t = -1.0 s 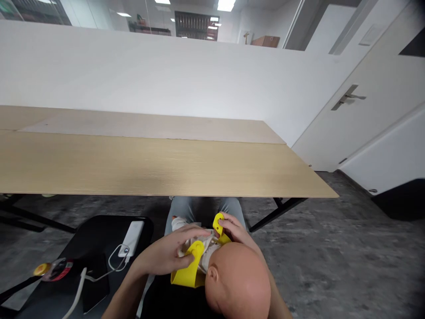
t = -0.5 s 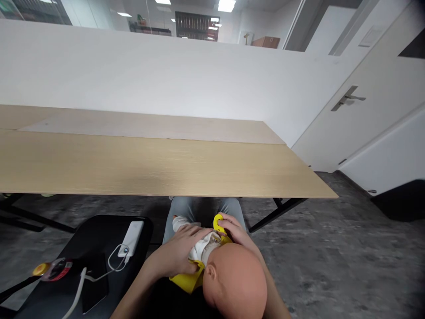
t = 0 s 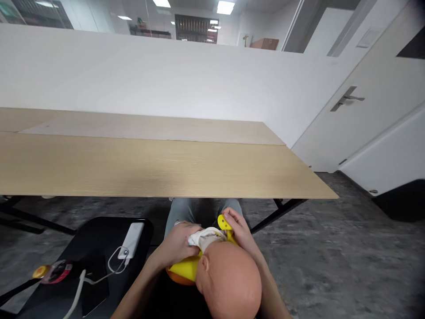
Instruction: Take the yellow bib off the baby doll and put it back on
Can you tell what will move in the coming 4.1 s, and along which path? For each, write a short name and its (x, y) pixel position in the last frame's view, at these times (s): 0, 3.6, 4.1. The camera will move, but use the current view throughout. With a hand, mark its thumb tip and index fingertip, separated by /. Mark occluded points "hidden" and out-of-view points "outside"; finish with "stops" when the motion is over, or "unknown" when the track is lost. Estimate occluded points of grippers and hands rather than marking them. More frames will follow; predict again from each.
baby doll in white outfit: (218, 259) (212, 117) (212, 117)
yellow bib with orange pocket: (186, 269) (212, 161) (210, 164)
right hand: (224, 214)/(225, 220) (222, 125)/(223, 132) (222, 132)/(223, 135)

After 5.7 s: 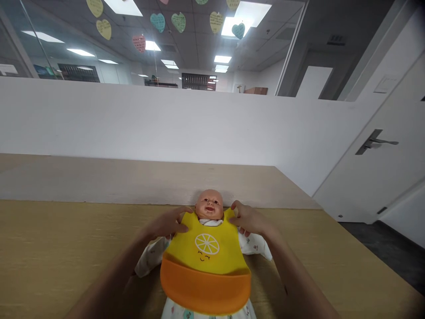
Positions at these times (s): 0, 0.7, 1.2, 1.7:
left hand: (186, 228)/(193, 213) (187, 237)/(195, 217) (192, 216)/(192, 213) (208, 197)/(206, 203)
right hand: (233, 220)/(233, 213) (236, 217)/(230, 207) (225, 203)/(226, 210) (231, 212)/(223, 203)

